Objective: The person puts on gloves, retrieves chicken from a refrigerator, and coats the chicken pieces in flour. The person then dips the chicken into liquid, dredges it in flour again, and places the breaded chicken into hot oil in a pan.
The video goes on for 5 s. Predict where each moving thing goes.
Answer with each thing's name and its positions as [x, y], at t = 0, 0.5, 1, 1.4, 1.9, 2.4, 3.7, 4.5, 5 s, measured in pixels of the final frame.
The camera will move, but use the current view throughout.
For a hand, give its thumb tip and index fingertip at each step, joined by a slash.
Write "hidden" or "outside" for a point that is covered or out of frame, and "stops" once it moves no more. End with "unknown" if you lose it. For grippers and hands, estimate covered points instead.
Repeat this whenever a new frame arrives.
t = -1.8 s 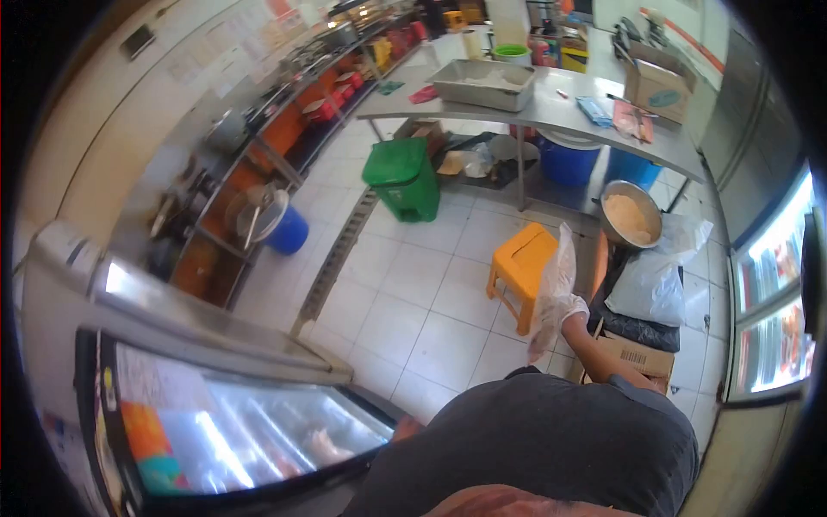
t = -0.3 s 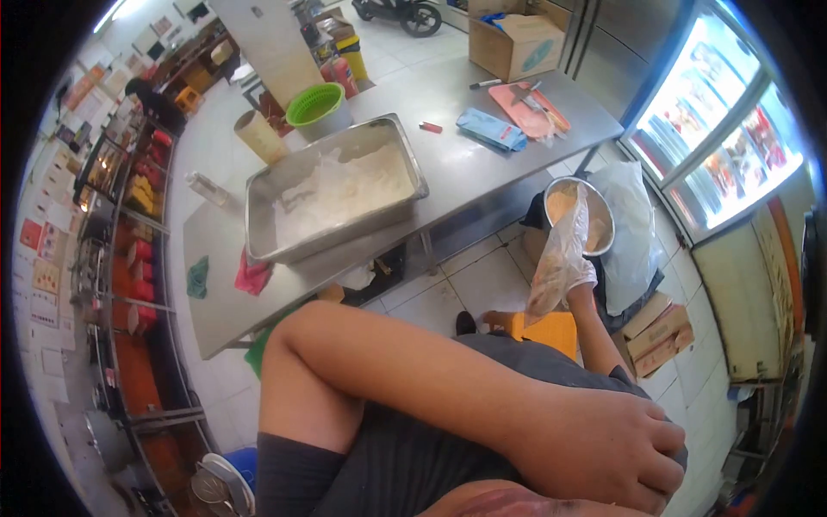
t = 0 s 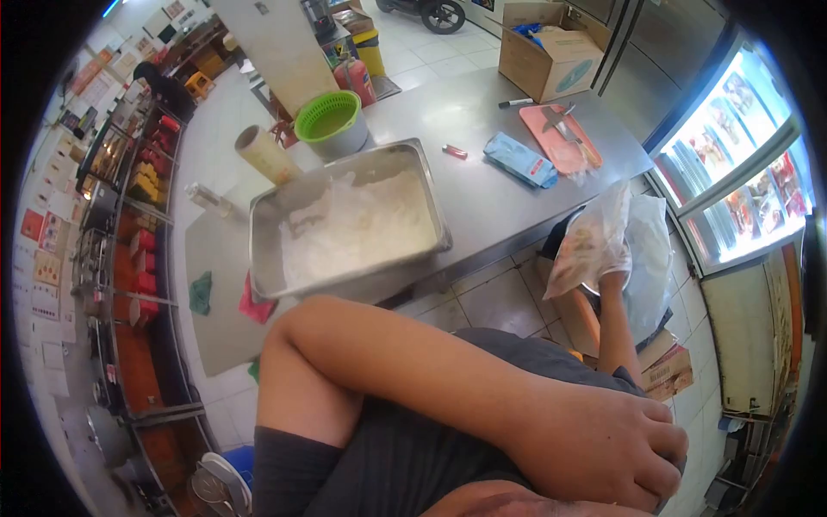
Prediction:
clear plastic bag of chicken: [588, 243] [572, 117] [574, 136] [594, 131] [575, 126] [568, 145] [572, 122] [568, 122] [579, 123]
wooden-handled knife: [563, 129] [563, 129] [563, 129] [563, 129] [563, 129] [563, 129] [536, 120] [532, 129] [543, 132]
pink plastic tray: [561, 138] [561, 138] [561, 138] [543, 125] [513, 157] stops
light blue packet: [521, 160] [521, 160] [535, 162] [496, 174] stops
left hand: outside/[644, 508] [541, 153]/[537, 152] [538, 131]/[538, 128] [533, 133]/[545, 128] [516, 138]/[524, 138] [575, 122]/[570, 121] [562, 96]/[557, 96] [557, 82]/[546, 86] [581, 101]/[570, 99]
right hand: [596, 244]/[600, 233] [588, 114]/[589, 106] [589, 141]/[587, 136] [605, 148]/[607, 140] [582, 141]/[576, 133] [562, 155]/[555, 154] [585, 123]/[582, 135] [579, 130]/[572, 140] [584, 143]/[576, 143]

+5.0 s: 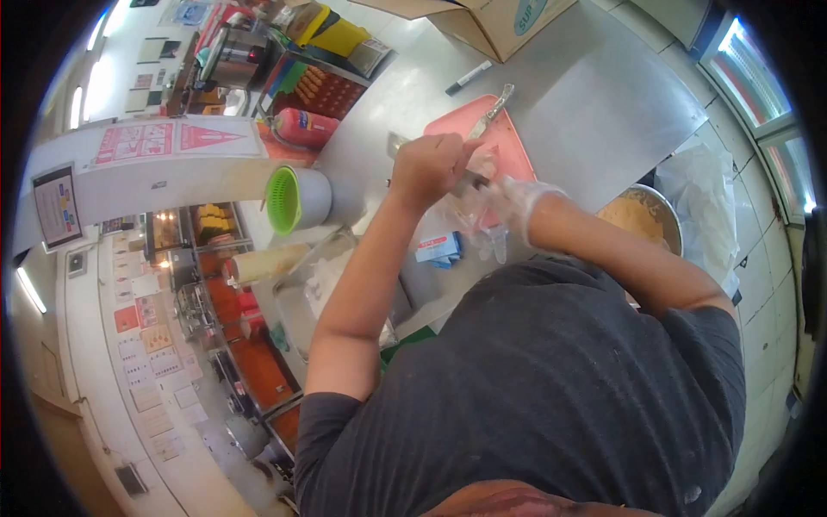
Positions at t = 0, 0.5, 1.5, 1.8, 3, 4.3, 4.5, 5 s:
clear plastic bag of chicken: [468, 207] [459, 193] [430, 191] [439, 202] [476, 230] [454, 236] stops
wooden-handled knife: [463, 176] [462, 170] [467, 138] [452, 139] [466, 135] stops
raw chicken piece: hidden hidden hidden hidden hidden [404, 235] [368, 296] [355, 314]
left hand: [475, 142]/[448, 154] [446, 115]/[425, 133] [345, 151]/[356, 180] [361, 164]/[368, 194] [458, 163]/[448, 181] [315, 277]/[306, 279] [325, 292]/[323, 297] [289, 339]/[292, 331]
right hand: [506, 211]/[500, 203] [491, 207]/[484, 193] [493, 152]/[497, 145] [450, 141]/[450, 140] [495, 211]/[486, 204] [377, 229]/[381, 224] [338, 294]/[347, 290] [338, 317]/[347, 310]

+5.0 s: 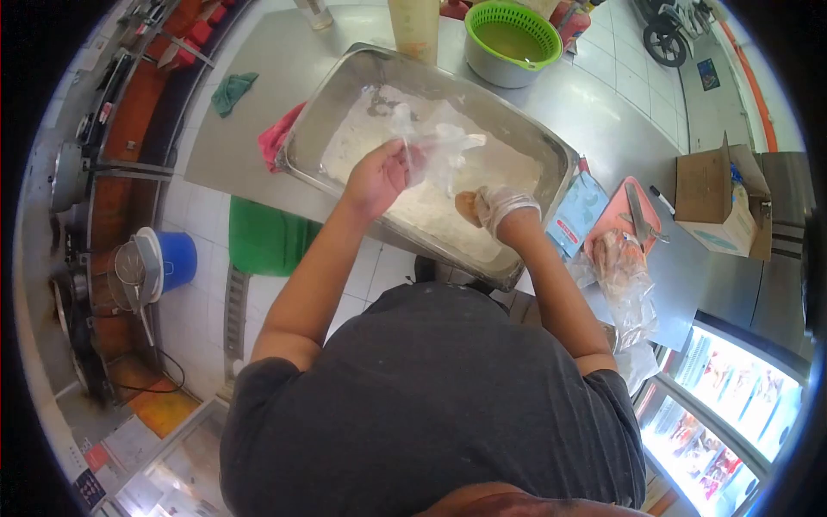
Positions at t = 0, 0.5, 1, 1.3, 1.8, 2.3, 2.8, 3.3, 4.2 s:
raw chicken piece: [470, 207] [472, 215] [474, 223] stops
left hand: [399, 141]/[420, 139] [440, 159]/[440, 141] [448, 144]/[452, 129] [462, 149]/[465, 133] [417, 119]/[436, 107] [371, 110]/[391, 88] [429, 128]/[438, 110] [396, 104]/[403, 76] [452, 190]/[432, 144]
right hand: [483, 200]/[491, 204] [448, 187]/[452, 178] [462, 181]/[465, 181] [474, 176]/[477, 174] [459, 184]/[467, 188] [449, 193]/[457, 193] [441, 180]/[445, 176] [438, 180]/[433, 183] [450, 204]/[459, 192]

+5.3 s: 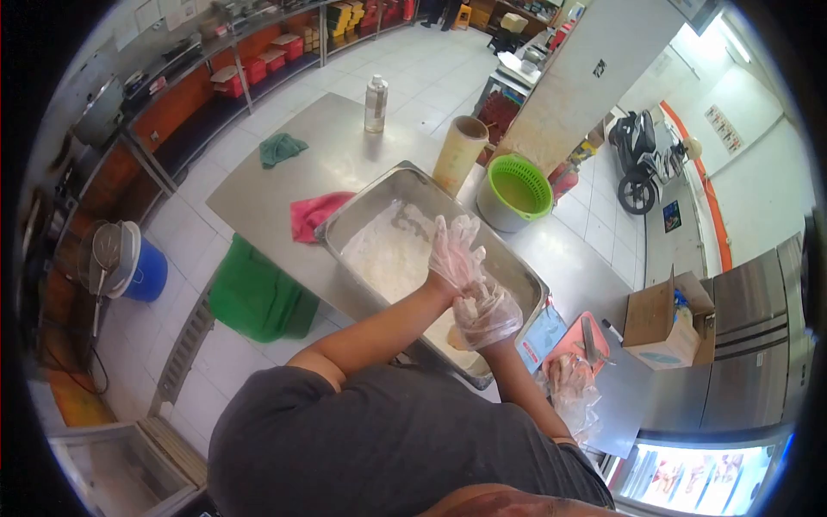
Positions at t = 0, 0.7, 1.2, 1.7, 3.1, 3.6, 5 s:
steel pan of flour: [430, 269] [430, 269] [430, 269] [430, 269] [430, 269] [432, 276] [459, 277]
raw chicken piece: [457, 339] [471, 334] [470, 322] [477, 288] [526, 293] [569, 315] [569, 315]
left hand: [441, 228]/[469, 216] [425, 219]/[450, 223] [451, 283]/[456, 278] [478, 293]/[476, 281] [458, 291]/[450, 272] [440, 298]/[427, 289] [491, 330]/[472, 325]
right hand: [465, 297]/[469, 293] [473, 338]/[486, 323] [460, 322]/[470, 317] [486, 283]/[484, 277] [507, 290]/[508, 290] [588, 419]/[591, 424] [570, 384]/[576, 380]

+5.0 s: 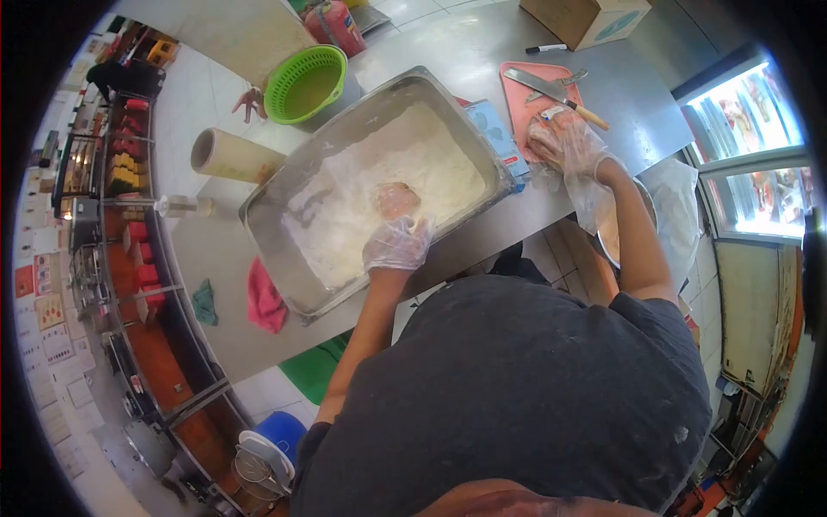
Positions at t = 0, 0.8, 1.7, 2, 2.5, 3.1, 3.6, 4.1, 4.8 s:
raw chicken piece: hidden [549, 111] [367, 189] [372, 183] [368, 204] stops
left hand: [426, 222]/[410, 236] [412, 213]/[409, 211] [368, 199]/[341, 201] [367, 195]/[346, 189] [366, 208]/[369, 181] [375, 240]/[367, 238] [376, 238]/[364, 246] [388, 236]/[378, 247] [378, 233]/[371, 243]
right hand: [567, 148]/[570, 135] [548, 130]/[544, 115] [373, 207]/[354, 202] [347, 215]/[353, 213] [370, 208]/[362, 201] [614, 151]/[615, 144] [571, 151]/[570, 139] [574, 144]/[576, 128] [619, 152]/[619, 150]

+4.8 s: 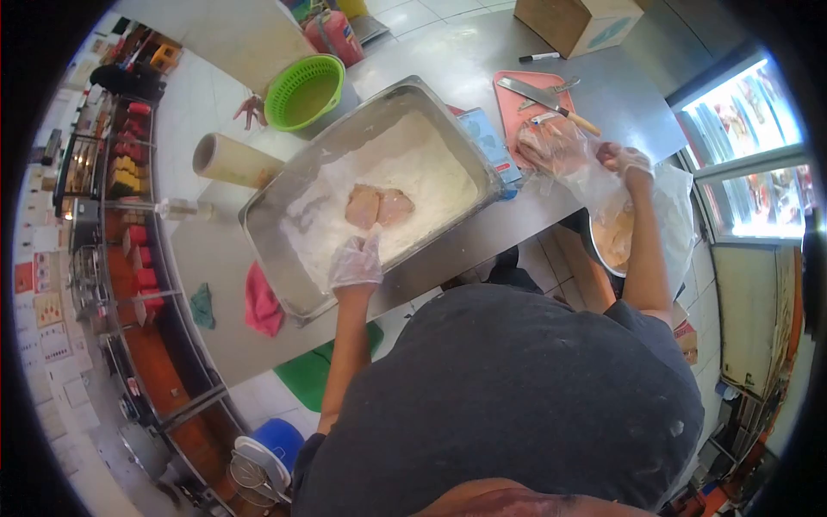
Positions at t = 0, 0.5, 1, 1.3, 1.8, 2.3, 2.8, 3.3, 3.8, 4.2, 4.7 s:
reddish raw chicken piece: [606, 155] [447, 161] [362, 205] [343, 207] [345, 208] [378, 221] [359, 184] [347, 205] [341, 206] [355, 209] [343, 197]
left hand: [374, 236]/[367, 246] [395, 201]/[402, 202] [365, 206]/[363, 199] [325, 208]/[337, 196] [324, 201]/[338, 191] [341, 202]/[373, 209] [342, 196]/[355, 184] [314, 205]/[330, 185] [334, 200]/[317, 192] [331, 202]/[341, 189] [332, 195]/[347, 189]
right hand: [610, 155]/[610, 154] [464, 140]/[461, 152] [351, 186]/[353, 184] [333, 196]/[340, 187] [340, 210]/[331, 202] [366, 194]/[350, 186] [365, 192]/[372, 186] [350, 214]/[352, 205] [343, 203]/[354, 203] [357, 190]/[360, 199] [348, 193]/[353, 194]

